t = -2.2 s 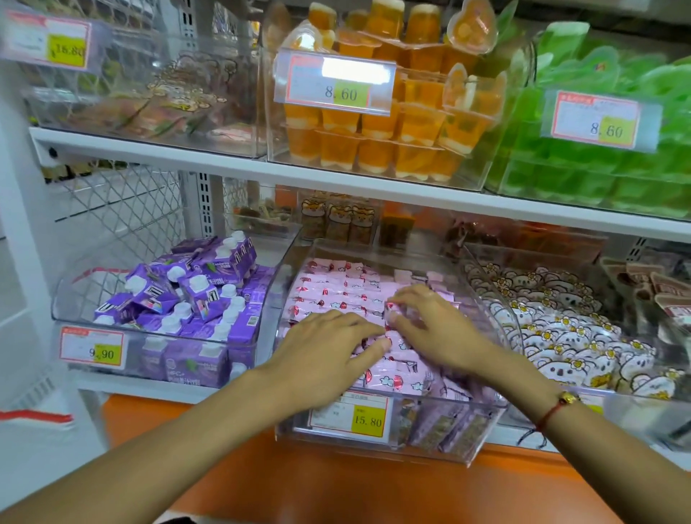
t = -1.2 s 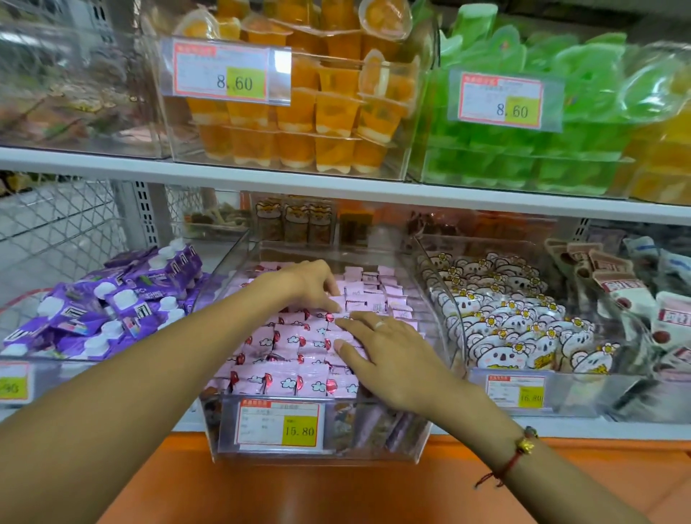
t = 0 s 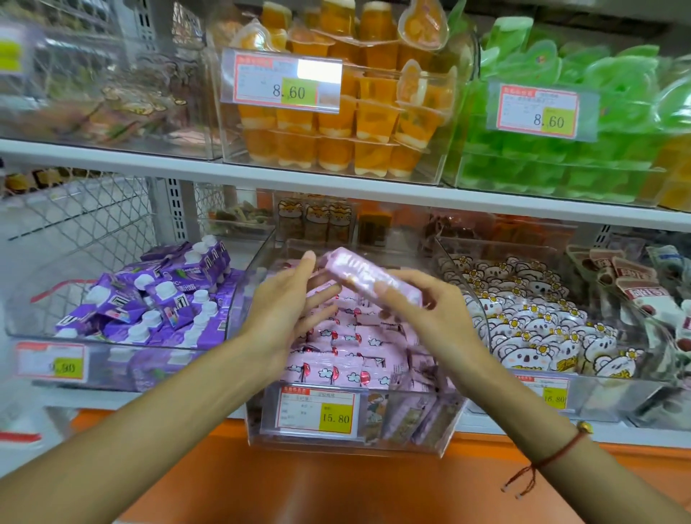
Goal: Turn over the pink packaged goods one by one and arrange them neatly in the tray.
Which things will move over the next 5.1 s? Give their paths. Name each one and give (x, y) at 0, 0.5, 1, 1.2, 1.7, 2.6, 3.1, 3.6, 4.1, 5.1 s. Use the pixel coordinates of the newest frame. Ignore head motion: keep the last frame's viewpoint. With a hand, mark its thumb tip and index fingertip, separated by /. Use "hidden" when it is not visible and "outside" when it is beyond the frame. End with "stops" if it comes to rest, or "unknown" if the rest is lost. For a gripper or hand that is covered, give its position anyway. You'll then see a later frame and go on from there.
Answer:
pink snack bar packet: (370, 278) (384, 276) (385, 268) (373, 276) hidden hidden hidden hidden hidden hidden
pink snack bar packet: hidden hidden hidden hidden hidden hidden hidden (361, 276) (364, 259) (383, 258)
left hand: (314, 253)/(326, 260) (345, 270)/(341, 269) (357, 314)/(364, 309) (354, 309)/(364, 304) (262, 312)/(265, 283) (328, 284)/(348, 260) (353, 304)/(357, 290) (345, 291)/(348, 294) (362, 276)/(358, 247) (341, 279)/(350, 282)
right hand: (375, 286)/(373, 273) (408, 260)/(400, 259) (385, 259)/(393, 241) (371, 266)/(373, 249) (369, 305)/(371, 295) (381, 303)/(368, 291) (367, 277)/(356, 270) (362, 256)/(365, 259) (397, 244)/(391, 243) (373, 261)/(389, 247)

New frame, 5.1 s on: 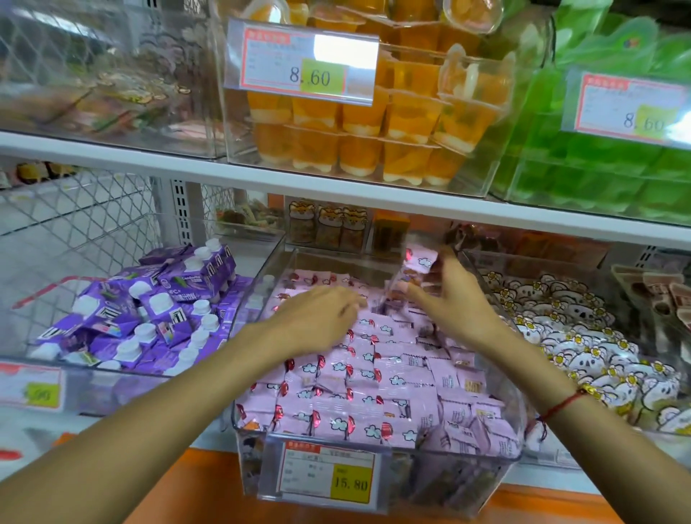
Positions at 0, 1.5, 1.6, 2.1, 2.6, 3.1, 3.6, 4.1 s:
pink snack bar packet: hidden (376, 296) (378, 287) (361, 269) (397, 290) (406, 268) (397, 269) hidden
left hand: (359, 299)/(368, 300) (377, 292)/(374, 291) (381, 272)/(378, 274) (331, 245)/(339, 246) (371, 246)/(369, 246) (367, 272)/(357, 263) (352, 316)/(351, 304) (353, 313)/(357, 291)
right hand: (397, 280)/(416, 264) (374, 328)/(370, 307) (373, 326)/(369, 308) (400, 279)/(412, 256) (396, 278)/(382, 291) (417, 272)/(415, 268) (397, 270)/(394, 241) (373, 307)/(369, 292)

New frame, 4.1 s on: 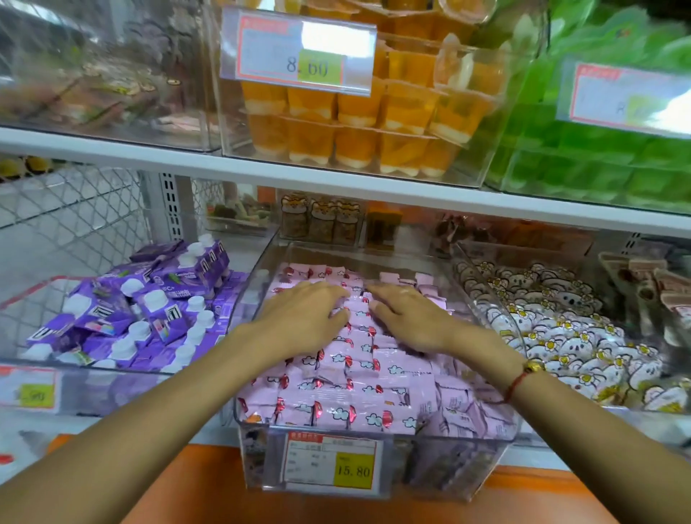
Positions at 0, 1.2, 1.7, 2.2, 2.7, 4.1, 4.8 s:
pink snack bar packet: hidden (371, 263) (361, 265) (408, 260) (420, 251) (372, 264) (371, 278)
left hand: (349, 305)/(353, 283) (369, 230)/(364, 238) (324, 244)/(340, 248) (372, 241)/(386, 263) (302, 293)/(305, 249) (267, 333)/(268, 296) (269, 300)/(268, 268)
right hand: (369, 299)/(364, 284) (368, 320)/(364, 294) (380, 291)/(403, 222) (401, 270)/(400, 280) (427, 249)/(431, 248) (375, 263)/(369, 247) (397, 271)/(380, 251)

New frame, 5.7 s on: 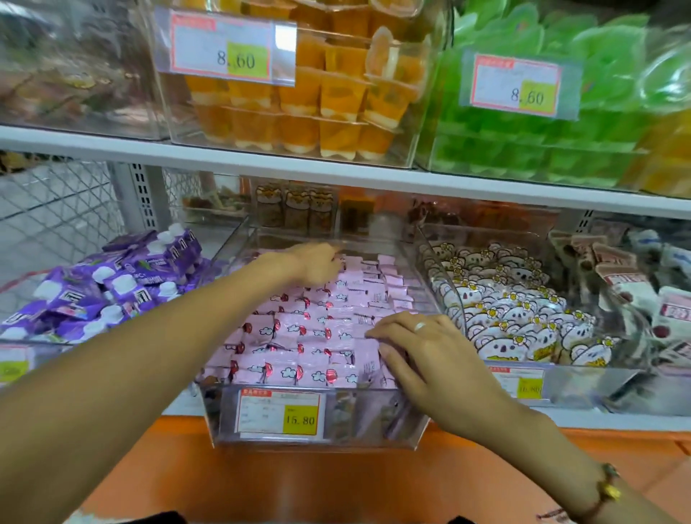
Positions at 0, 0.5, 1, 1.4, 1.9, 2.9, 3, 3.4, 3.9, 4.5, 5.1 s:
pink snack bar packet: (368, 357) (365, 355) (411, 274) (355, 293) (369, 289) (368, 318) (367, 320) (357, 355) hidden hidden hidden
pink snack bar packet: hidden hidden hidden hidden hidden hidden hidden hidden hidden (346, 323) (389, 259)
left hand: (341, 260)/(349, 248) (352, 357)/(355, 324) (355, 339)/(356, 301) (358, 313)/(347, 280) (343, 274)/(363, 297) (340, 415)/(349, 344) (333, 412)/(343, 346) (333, 401)/(337, 338) (343, 331)/(350, 306) (345, 330)/(346, 302) (351, 301)/(344, 258)
right hand: (378, 343)/(363, 335) (359, 348)/(364, 334) (450, 246)/(453, 249) (413, 264)/(405, 272) (388, 276)/(389, 263) (366, 312)/(374, 281) (366, 313)/(380, 284) (342, 355)/(345, 340) (345, 329)/(346, 314) (348, 309)/(354, 309) (445, 224)/(430, 231)

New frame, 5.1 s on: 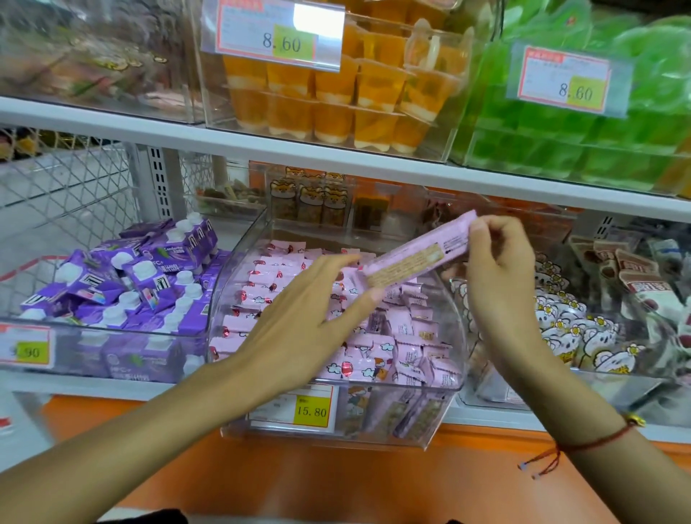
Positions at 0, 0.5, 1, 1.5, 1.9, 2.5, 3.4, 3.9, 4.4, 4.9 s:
pink snack bar packet: (419, 254) (383, 267) (367, 264) (392, 287) (392, 293) hidden hidden hidden hidden hidden
pink snack bar packet: hidden hidden hidden hidden hidden hidden (406, 229) (366, 259) (377, 288) (403, 268)
left hand: (385, 294)/(375, 251) (346, 243)/(353, 261) (369, 254)/(371, 251) (355, 323)/(356, 305) (354, 319)/(356, 307) (362, 323)/(365, 296) (363, 312)/(365, 266) (348, 254)/(353, 252) (363, 253)/(371, 249) (354, 324)/(355, 299)
right hand: (479, 220)/(463, 227) (413, 240)/(403, 223) (393, 284)/(400, 246) (392, 285)/(409, 240) (390, 296)/(400, 262) (385, 296)/(379, 282) (460, 202)/(450, 208) (421, 238)/(429, 214) (376, 292)/(373, 263) (398, 276)/(410, 219)

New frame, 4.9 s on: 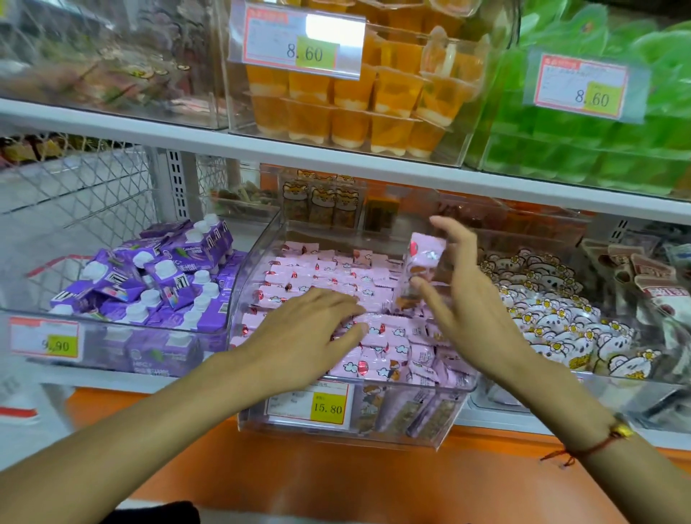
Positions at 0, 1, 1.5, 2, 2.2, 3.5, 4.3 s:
pink snack bar packet: hidden hidden (386, 286) (398, 274) (382, 269) (386, 264) hidden
left hand: (369, 324)/(369, 299) (371, 326)/(378, 304) (372, 325)/(379, 303) (390, 311)/(395, 258) (364, 265)/(375, 261) (363, 317)/(362, 309) (363, 310)/(362, 300)
right hand: (412, 278)/(425, 222) (388, 285)/(380, 277) (385, 271)/(387, 274) (436, 253)/(421, 256) (449, 226)/(427, 236) (384, 274)/(376, 232) (390, 284)/(387, 275)

